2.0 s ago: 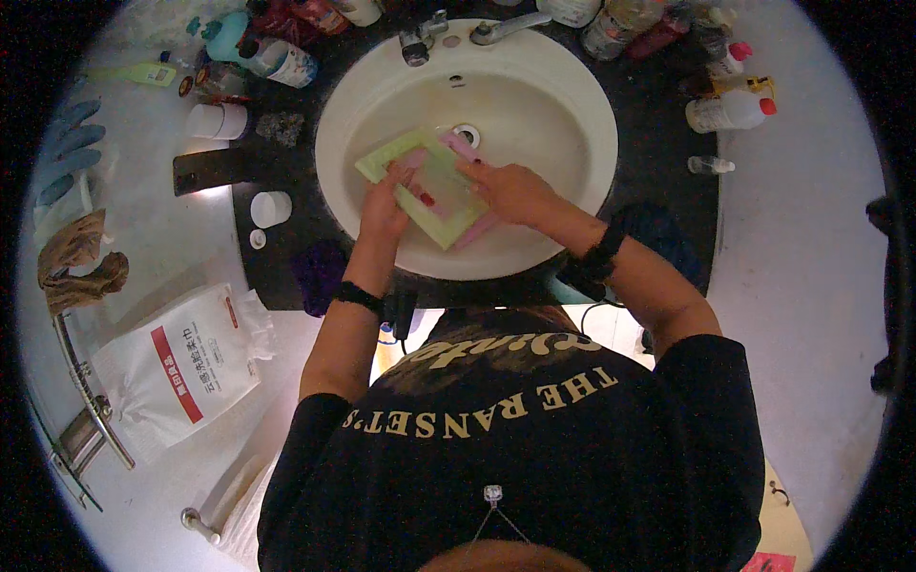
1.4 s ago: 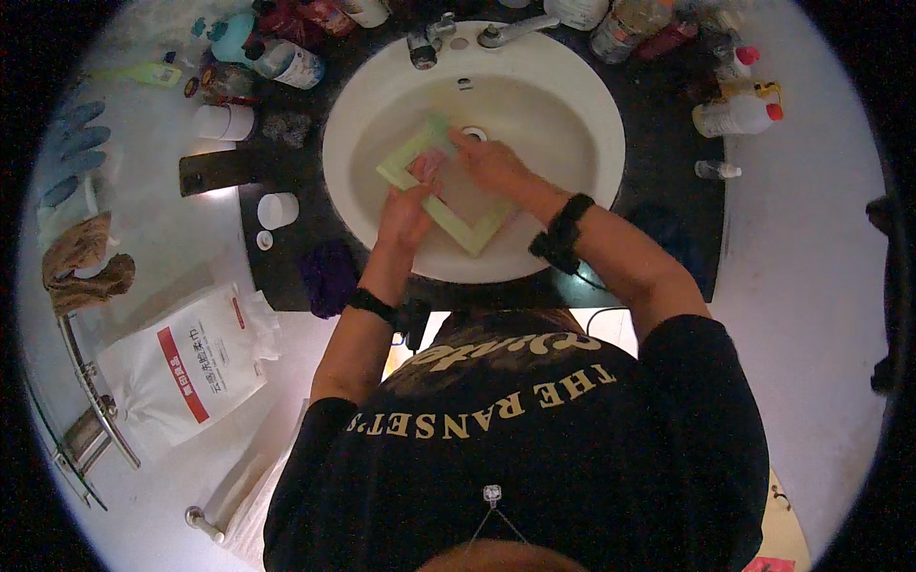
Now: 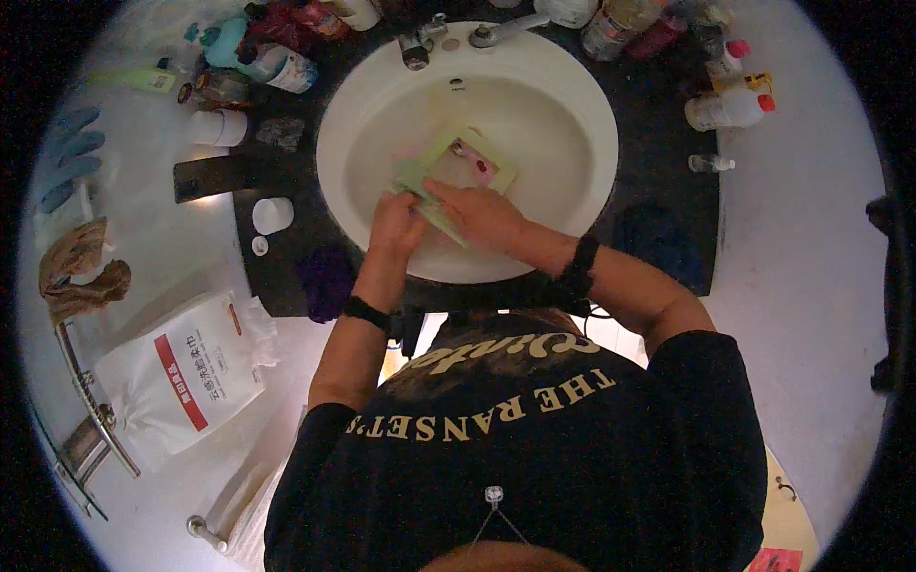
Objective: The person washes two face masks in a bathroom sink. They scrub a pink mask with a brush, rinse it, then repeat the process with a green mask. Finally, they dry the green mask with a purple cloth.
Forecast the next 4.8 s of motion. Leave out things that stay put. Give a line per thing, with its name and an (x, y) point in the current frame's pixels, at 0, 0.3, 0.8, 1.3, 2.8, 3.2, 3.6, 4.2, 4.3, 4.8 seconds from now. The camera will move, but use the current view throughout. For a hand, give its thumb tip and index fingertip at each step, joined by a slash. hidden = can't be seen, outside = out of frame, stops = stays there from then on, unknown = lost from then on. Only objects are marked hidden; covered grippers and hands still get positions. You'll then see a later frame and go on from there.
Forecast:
green rectangular plastic frame: (457, 177) (454, 185) (445, 188) (456, 179) (520, 181) (465, 176) stops
pink rectangular plastic frame: (452, 172) (452, 172) (452, 172) (452, 172) (452, 172) (450, 183) (390, 186) (425, 192) (429, 187) (434, 184)
green scrub brush: (441, 200) (469, 163) (465, 173) (497, 173) (520, 138) (513, 160) (508, 169) (517, 186) (516, 188) (493, 190)
left hand: (417, 197)/(411, 165) (422, 202)/(410, 166) (415, 206)/(401, 172) (437, 205)/(415, 173) (484, 161)/(484, 153) (421, 177)/(407, 180) (381, 184)/(372, 180) (395, 191)/(398, 190) (400, 191)/(398, 191) (343, 212)/(337, 208)
right hand: (460, 200)/(449, 169) (469, 173)/(456, 145) (466, 190)/(461, 161) (480, 192)/(511, 142) (521, 148)/(515, 121) (519, 169)/(511, 140) (517, 180)/(509, 157) (523, 172)/(508, 182) (520, 173)/(507, 185) (498, 178)/(485, 185)

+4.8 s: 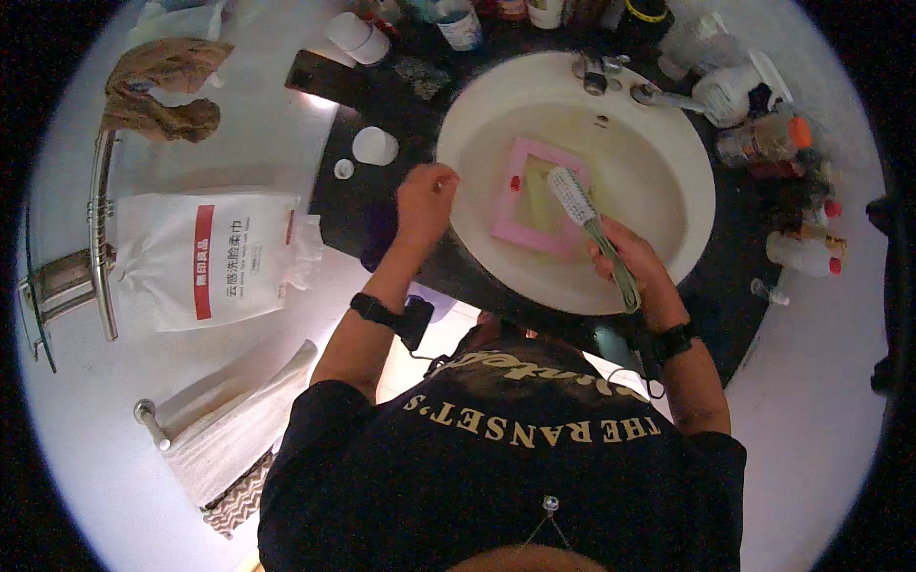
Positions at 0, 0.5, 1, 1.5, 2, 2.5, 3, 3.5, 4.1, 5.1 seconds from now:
green scrub brush: (593, 227) (585, 230) (586, 230) (584, 226) (568, 240) (573, 246) (576, 254) (575, 257) (595, 249) (603, 232)
left hand: (450, 178)/(445, 172) (377, 145)/(374, 139) (376, 139)/(373, 141) (378, 140)/(374, 141) (511, 185)/(513, 178) (507, 198)/(520, 184) (526, 192)/(524, 186) (522, 193)/(526, 183) (513, 223)/(512, 211) (517, 215)/(516, 199)
right hand: (603, 219)/(586, 220) (593, 218)/(579, 222) (595, 222)/(579, 220) (593, 217)/(581, 222) (578, 227)/(562, 237) (583, 233)/(569, 241) (584, 239)/(572, 254) (584, 241)/(573, 260) (604, 240)/(591, 247) (612, 227)/(594, 222)

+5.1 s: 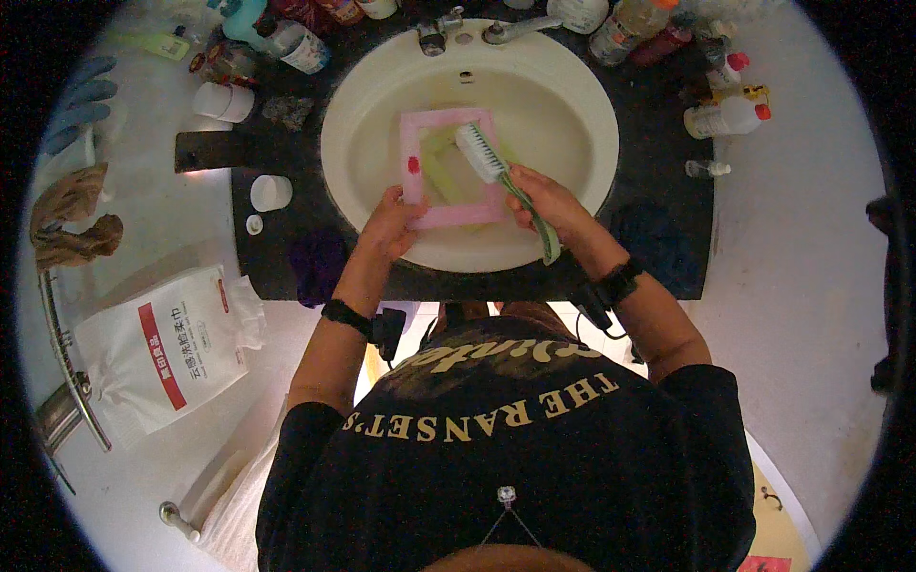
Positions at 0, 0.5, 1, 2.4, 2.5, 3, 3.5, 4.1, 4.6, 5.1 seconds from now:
pink rectangular plastic frame: (452, 167) (453, 181) (451, 186) (449, 182) (443, 179) (446, 172) (447, 157) (451, 164) (442, 175) (448, 177)
green scrub brush: (507, 182) (464, 169) (464, 160) (434, 185) (427, 181) (421, 180) (450, 143) (480, 112) (434, 171) (480, 139)
left hand: (422, 200)/(418, 186) (435, 210)/(428, 184) (431, 213)/(421, 185) (411, 189)/(401, 154) (410, 190)/(399, 155) (410, 188)/(401, 154) (420, 169)/(416, 141) (426, 169)/(420, 144) (412, 183)/(397, 154) (411, 189)/(399, 164)
right hand: (512, 173)/(495, 176) (459, 169)/(454, 145) (454, 166)/(454, 136) (445, 193)/(426, 169) (440, 187)/(417, 162) (443, 190)/(421, 169) (470, 166)/(439, 146) (485, 121)/(461, 97) (444, 174)/(422, 150) (479, 163)/(475, 115)

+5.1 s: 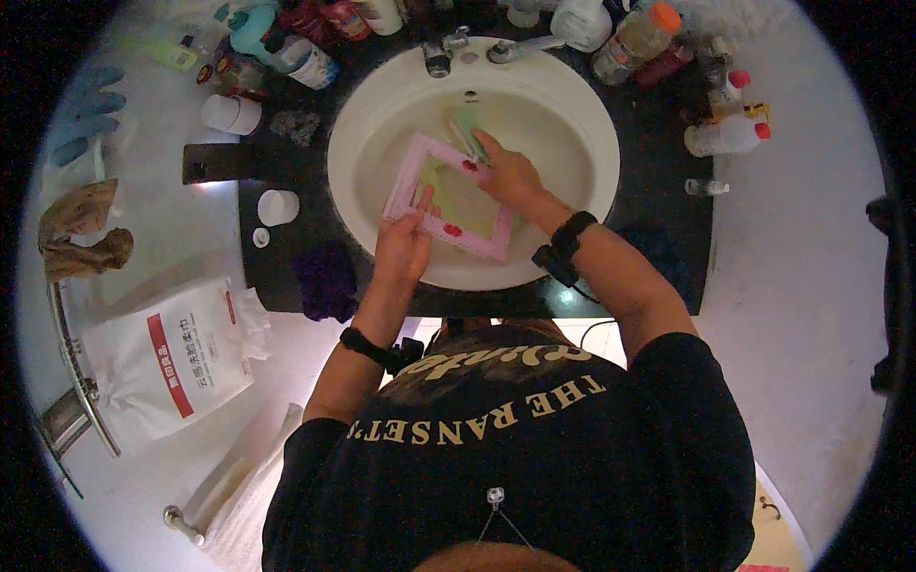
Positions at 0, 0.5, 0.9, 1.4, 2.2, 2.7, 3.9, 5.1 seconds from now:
green scrub brush: (484, 159) (463, 143) (464, 175) (438, 189) (448, 191) (437, 213) (435, 211) (487, 172)
left hand: (416, 209)/(404, 183) (417, 199)/(410, 170) (426, 211)/(412, 170) (426, 213)/(416, 178) (414, 211)/(409, 179) (385, 189)/(407, 179) (384, 185)/(409, 176) (399, 191)/(417, 184)
right hand: (483, 182)/(479, 135) (468, 163)/(450, 125) (455, 195)/(438, 172) (458, 208)/(438, 176) (460, 223)/(440, 197) (453, 234)/(433, 207) (456, 234)/(435, 212) (508, 189)/(484, 175)

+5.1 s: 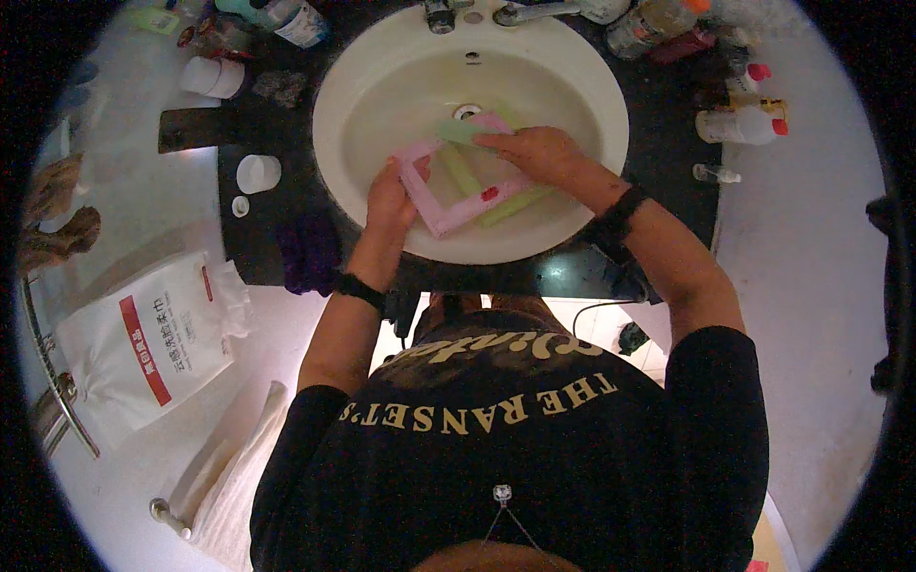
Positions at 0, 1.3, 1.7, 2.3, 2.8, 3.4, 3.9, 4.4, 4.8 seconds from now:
pink rectangular plastic frame: (464, 170) (455, 157) (447, 150) (453, 151) stops
green scrub brush: (487, 140) (462, 172) (486, 154) (444, 168) (445, 156) (440, 148) (440, 160) (442, 158) (441, 134)
left hand: (390, 156)/(409, 150) (418, 188)/(431, 165) (422, 189)/(422, 150) (439, 191)/(437, 151) (435, 191)/(433, 151) (435, 192)/(436, 154) (437, 193)/(440, 153) (439, 192)/(437, 150) (450, 194)/(440, 151)
right hand: (508, 159)/(484, 143) (484, 189)/(459, 171) (497, 171)/(484, 150) (446, 210)/(437, 157) (443, 178)/(430, 144) (437, 161)/(422, 135) (435, 192)/(428, 145) (440, 176)/(428, 147) (444, 152)/(428, 122)

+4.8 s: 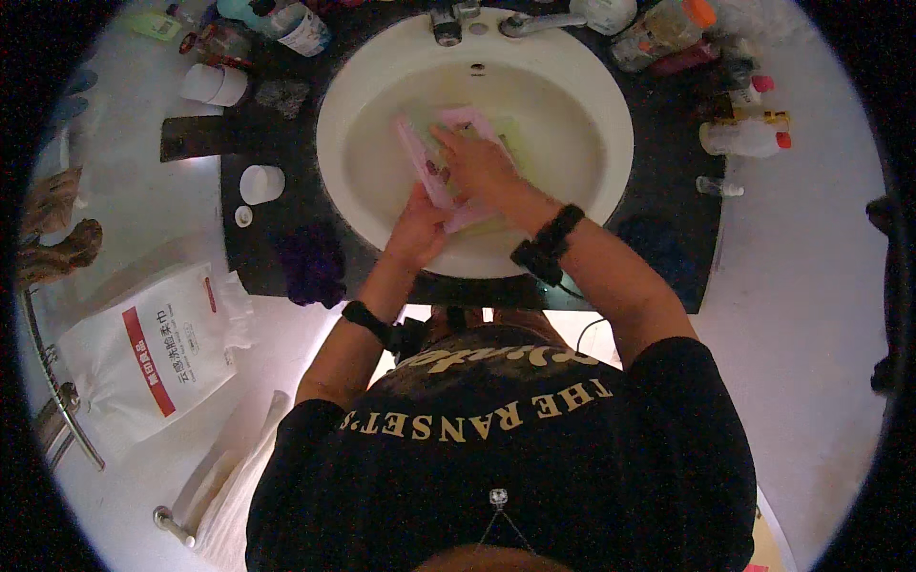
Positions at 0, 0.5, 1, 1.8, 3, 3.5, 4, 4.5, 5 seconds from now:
pink rectangular plastic frame: (458, 166) (449, 185) (451, 185) (455, 185) (454, 173) (456, 175) (455, 177) (459, 166) (454, 166)
green scrub brush: (445, 146) (445, 183) (441, 154) (428, 174) (442, 172) (437, 192) (437, 187) (445, 184) (451, 145)
left hand: (454, 207)/(444, 163) (415, 185)/(420, 162) (423, 198)/(406, 151) (424, 201)/(410, 157) (416, 197)/(403, 154) (419, 198)/(411, 160) stops
right hand: (448, 164)/(432, 133) (459, 196)/(439, 173) (450, 168)/(430, 142) (453, 187)/(426, 170) (444, 190)/(428, 166) (450, 209)/(429, 187) (458, 205)/(429, 186) (454, 199)/(435, 175) (448, 160)/(441, 130)

